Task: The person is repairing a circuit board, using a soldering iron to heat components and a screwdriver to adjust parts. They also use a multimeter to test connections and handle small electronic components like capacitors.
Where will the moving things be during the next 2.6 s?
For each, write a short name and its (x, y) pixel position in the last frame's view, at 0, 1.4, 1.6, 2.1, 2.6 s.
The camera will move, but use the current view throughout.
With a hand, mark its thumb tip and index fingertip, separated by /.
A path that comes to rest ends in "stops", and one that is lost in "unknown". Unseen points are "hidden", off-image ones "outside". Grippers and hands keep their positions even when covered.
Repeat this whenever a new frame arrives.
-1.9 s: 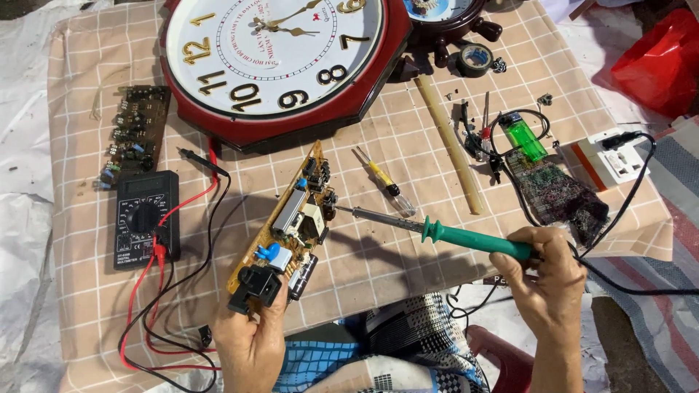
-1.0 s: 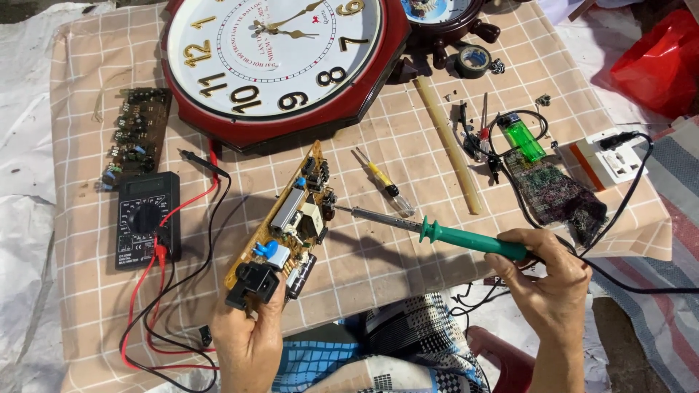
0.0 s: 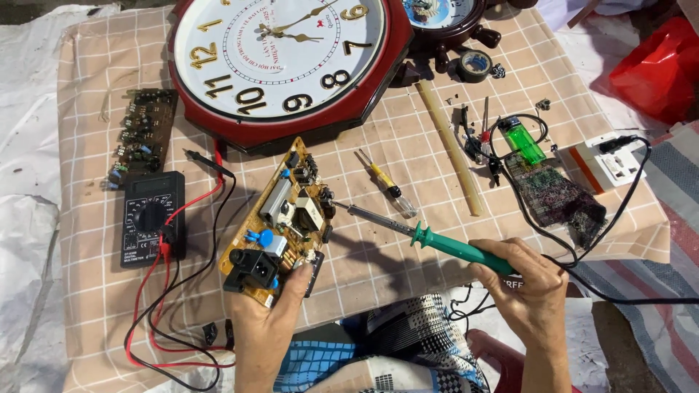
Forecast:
yellow-brown power supply circuit board: (281, 227) (252, 274) (258, 271) (274, 266) (279, 275)
green-handled soldering iron: (428, 237) (460, 171) stops
yellow screwdriver with clear handle: (388, 184) (388, 184) (389, 177) (545, 255) (542, 291)
left hand: (307, 273)/(283, 254) (276, 339)/(219, 292) (281, 341)/(213, 291) (292, 334)/(259, 302) (299, 342)/(274, 316)
right hand: (465, 268)/(473, 242) (406, 208)/(404, 173) (407, 190)/(407, 174) (572, 269)/(589, 252) (577, 311)/(631, 294)

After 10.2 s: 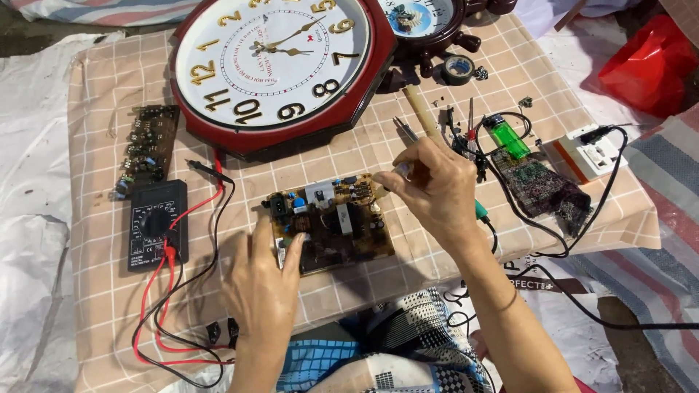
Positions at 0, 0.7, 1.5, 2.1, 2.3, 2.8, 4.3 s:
yellow screwdriver with clear handle: (393, 175) (371, 185) (370, 183) (378, 181) (376, 182) (375, 182) (356, 192)
left hand: (300, 235)/(267, 215) (388, 194)/(382, 174) (385, 192)/(371, 180) (389, 194)/(379, 180) (385, 192)/(380, 178) (387, 193)/(381, 191) (385, 195)/(370, 182)
right hand: (376, 168)/(399, 169) (376, 172)/(382, 159) (360, 188)/(370, 156) (364, 185)/(373, 162) (382, 178)/(373, 164) (365, 187)/(373, 156) (361, 195)/(364, 172)

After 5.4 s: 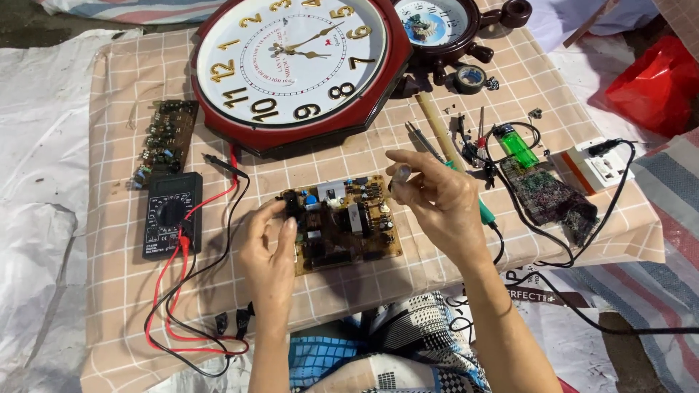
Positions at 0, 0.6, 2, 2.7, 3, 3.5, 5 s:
yellow-brown power supply circuit board: (341, 224) (336, 229) (338, 231) (331, 235) (330, 238) (340, 234) (334, 239)
yellow screwdriver with clear handle: (398, 178) (394, 192) (372, 196) (354, 197) (354, 202) (351, 198) (328, 196)
left hand: (293, 221)/(283, 203) (296, 243)/(284, 217) (296, 256)/(290, 235) (297, 255)/(289, 234) (302, 251)/(288, 231) (360, 203)/(351, 192) (343, 201)/(340, 187)
right hand: (391, 182)/(390, 158) (388, 193)/(394, 179) (372, 198)/(373, 182) (357, 200)/(354, 182) (341, 206)/(352, 189) (330, 204)/(353, 185) (325, 199)/(323, 185)

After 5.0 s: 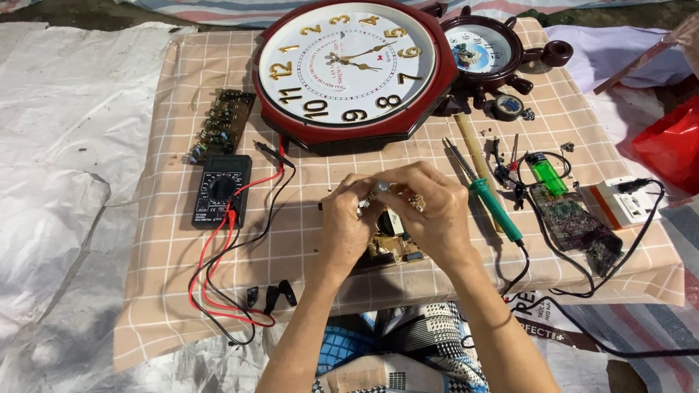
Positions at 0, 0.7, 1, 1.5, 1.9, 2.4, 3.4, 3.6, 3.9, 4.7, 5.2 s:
yellow screwdriver with clear handle: (379, 190) (385, 193) (383, 191) (379, 191) (382, 195) (381, 195) (381, 189) (379, 191) (380, 189) (404, 206) (434, 218)
left hand: (389, 198)/(390, 184) (391, 200)/(385, 188) (389, 200)/(387, 187) (387, 199)/(391, 187) (388, 202)/(392, 192) (386, 198)/(390, 187) (387, 198)/(382, 186) (384, 197)/(378, 184) (380, 199)/(380, 187) (314, 215)/(299, 200) (314, 213)/(297, 201)
right hand: (378, 192)/(379, 178) (369, 197)/(373, 165) (377, 191)/(379, 177) (377, 197)/(377, 178) (373, 198)/(380, 169) (374, 196)/(380, 181) (385, 189)/(380, 177) (371, 191)/(374, 167) (368, 192)/(376, 169) (406, 208)/(406, 196) (466, 230)/(467, 218)

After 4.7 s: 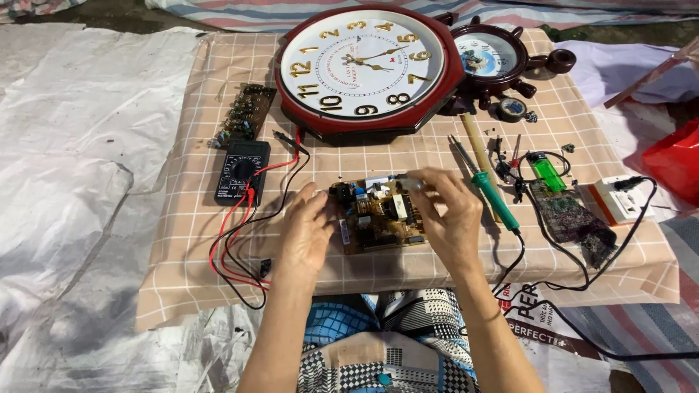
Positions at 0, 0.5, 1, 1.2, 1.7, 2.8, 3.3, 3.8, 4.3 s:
yellow-brown power supply circuit board: (380, 214) (380, 214) (385, 213) (387, 214) (398, 210) (382, 200) (388, 199) (392, 196) (381, 196)
yellow screwdriver with clear handle: (406, 183) (434, 199) (427, 205) (430, 207) (438, 209) (442, 226) (444, 231) (443, 233) (430, 242)
left hand: (325, 191)/(312, 181) (325, 190)/(309, 183) (327, 177)/(309, 178) (338, 184)/(328, 178) (367, 196)/(344, 164) (365, 216)/(331, 192) (361, 225)/(356, 199) (371, 226)/(365, 204) (377, 217)/(349, 187)
right hand: (408, 186)/(408, 173) (463, 210)/(464, 200) (458, 209)/(459, 200) (460, 212)/(460, 203) (472, 217)/(470, 205) (481, 233)/(481, 221) (473, 249)/(483, 232) (469, 252)/(483, 237) (448, 261)/(474, 246)

